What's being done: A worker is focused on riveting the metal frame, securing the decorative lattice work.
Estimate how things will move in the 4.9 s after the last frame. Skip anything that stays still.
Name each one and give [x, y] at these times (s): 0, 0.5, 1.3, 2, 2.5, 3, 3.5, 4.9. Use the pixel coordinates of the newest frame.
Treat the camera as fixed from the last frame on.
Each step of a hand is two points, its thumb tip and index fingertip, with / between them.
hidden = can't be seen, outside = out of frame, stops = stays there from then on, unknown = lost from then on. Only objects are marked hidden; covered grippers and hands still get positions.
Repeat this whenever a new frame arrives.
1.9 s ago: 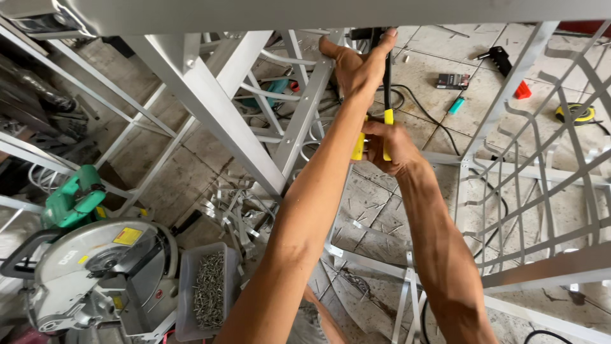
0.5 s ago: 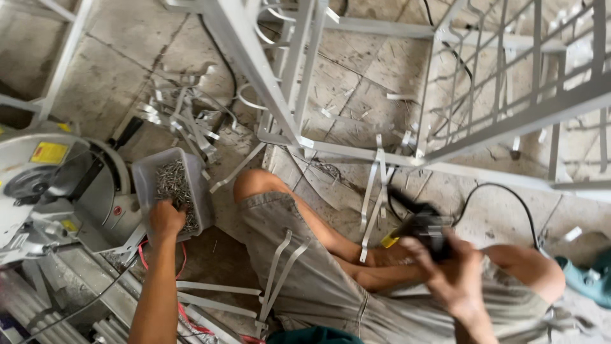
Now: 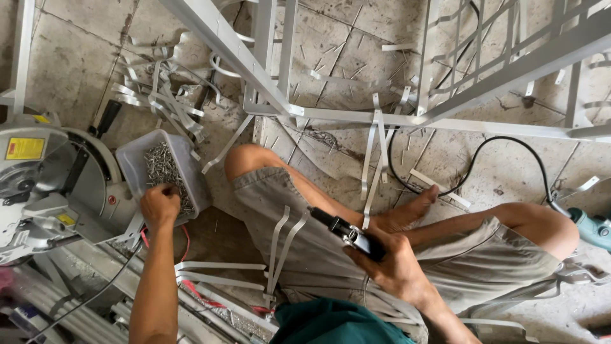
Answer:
black hand riveter with yellow grips: [353, 237] [354, 226] [403, 216] [402, 212] [393, 216] [429, 128] outside outside
small silver blind rivet: hidden hidden hidden [370, 164] [388, 117] [411, 59] hidden outside
left hand: [174, 193]/[175, 186] [182, 189]/[175, 187] [360, 194]/[361, 187] [361, 148]/[365, 149] [363, 163]/[362, 165] [393, 2]/[389, 12] outside outside
right hand: [347, 251]/[364, 252] [348, 243]/[360, 247] [386, 228]/[401, 241] [388, 223]/[395, 242] [380, 244]/[377, 238] [428, 136]/[395, 132] outside outside

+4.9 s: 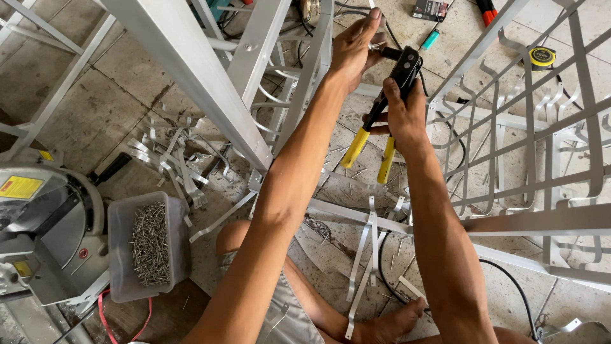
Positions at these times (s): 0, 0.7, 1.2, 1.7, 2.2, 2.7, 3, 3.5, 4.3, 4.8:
black hand riveter with yellow grips: [394, 91] [390, 66] [356, 72] [357, 71] [355, 64] [354, 80] [351, 75] [347, 74] [361, 72] [354, 77]
left hand: [378, 13]/[383, 19] [371, 15]/[373, 20] [359, 40]/[310, 43] [372, 56]/[307, 38] [370, 53]/[310, 52] [371, 44]/[325, 54] [368, 42]/[347, 61] [371, 47]/[317, 46] [367, 45]/[313, 43] [374, 49]/[310, 44]
right hand: [389, 77]/[394, 83] [380, 61]/[385, 68] [353, 62]/[347, 63] [351, 66]/[350, 66] [349, 61]/[350, 53] [340, 115]/[326, 110] [330, 127]/[323, 124] [319, 117]/[316, 121] [353, 115]/[350, 116] [328, 117]/[323, 121]

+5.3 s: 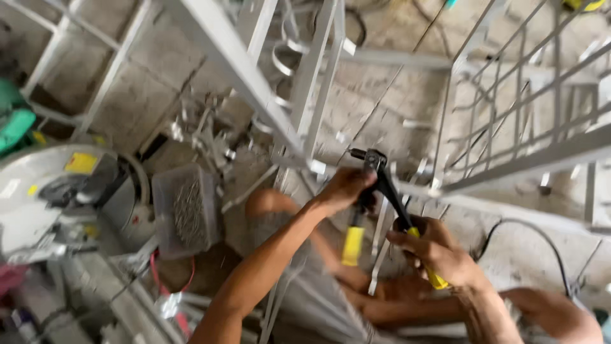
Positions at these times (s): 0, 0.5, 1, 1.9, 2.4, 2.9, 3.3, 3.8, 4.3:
black hand riveter with yellow grips: [380, 186] [438, 308] [360, 318] [389, 287] [401, 332] [475, 310] [438, 287] [463, 271] [429, 248]
bent aluminium lattice strip: [379, 229] [379, 229] [379, 229] [379, 229] [379, 229] [379, 229] [379, 201] [415, 239] [409, 258]
small silver blind rivet: hidden hidden hidden [344, 249] [373, 243] [397, 238] [413, 235] [435, 195] hidden
left hand: [375, 180]/[379, 182] [194, 212]/[189, 209] [175, 208]/[178, 205] [342, 253]/[347, 248] [373, 300]/[381, 292] [395, 184]/[385, 174] [387, 184]/[386, 176] [404, 185]/[414, 168] [405, 195]/[408, 179]
right hand: [388, 239]/[398, 246] [432, 326]/[445, 334] [356, 334]/[365, 319] [379, 302]/[387, 311] outside/[398, 312] [446, 310]/[431, 319] [424, 293]/[418, 294] [430, 276]/[431, 257] [400, 256]/[418, 253]

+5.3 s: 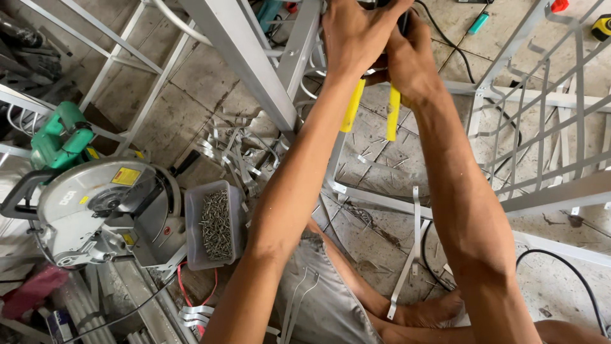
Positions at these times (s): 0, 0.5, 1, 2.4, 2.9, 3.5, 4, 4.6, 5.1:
black hand riveter with yellow grips: [387, 53] [390, 38] [383, 20] [394, 19] [384, 36] [378, 35] [391, 37] [403, 278] [386, 327]
left hand: outside outside outside outside outside outside outside [394, 283]/[397, 271] [219, 234]/[218, 235]
right hand: [378, 14]/[376, 27] [376, 14]/[376, 14] [344, 93]/[350, 91] [404, 76]/[396, 83] [358, 103]/[347, 102] [346, 100]/[355, 103] [347, 91]/[355, 86] outside [399, 328]/[394, 327]

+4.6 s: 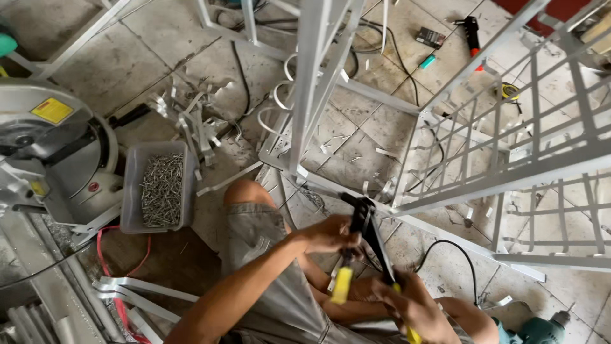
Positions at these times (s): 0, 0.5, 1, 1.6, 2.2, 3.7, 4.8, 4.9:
black hand riveter with yellow grips: [367, 234] [340, 281] [314, 299] [376, 260] [389, 279] [395, 119] [364, 94] [363, 92]
small silver blind rivet: hidden hidden hidden [355, 219] [366, 236] hidden [345, 60] [344, 59]
left hand: [358, 239]/[359, 232] [163, 196]/[161, 198] [157, 187]/[146, 192] [353, 223]/[356, 221] [360, 236]/[364, 237] [350, 65]/[356, 75] [323, 62]/[359, 79] [331, 62]/[338, 73]
right hand: [373, 285]/[379, 300] [351, 281]/[347, 281] [308, 309]/[314, 299] [366, 273]/[368, 285] [380, 293]/[392, 299] [387, 115]/[388, 119] [361, 84]/[356, 87] [359, 84]/[355, 88]

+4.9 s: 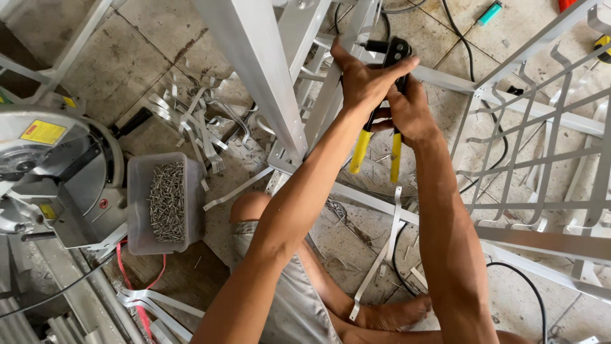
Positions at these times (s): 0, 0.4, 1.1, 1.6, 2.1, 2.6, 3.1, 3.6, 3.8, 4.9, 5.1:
black hand riveter with yellow grips: [391, 86] [395, 89] [380, 89] [389, 91] [392, 95] [395, 90] [405, 112] [412, 303] outside [387, 342] outside
small silver blind rivet: hidden hidden hidden hidden hidden hidden hidden hidden hidden [347, 288] [366, 302]
left hand: [344, 48]/[358, 57] [410, 63]/[337, 41] [398, 61]/[340, 47] [405, 64]/[339, 46] [402, 66]/[340, 47] [403, 66]/[341, 49] [422, 100]/[373, 87] [331, 291]/[341, 266] [194, 211]/[191, 209] [335, 291]/[345, 280] [360, 309]/[371, 297]
right hand: [383, 80]/[379, 82] [374, 138]/[379, 154] [352, 145]/[350, 136] [356, 143]/[343, 134] [376, 143]/[374, 144] [422, 134]/[402, 133] [357, 155]/[356, 164] outside outside outside outside

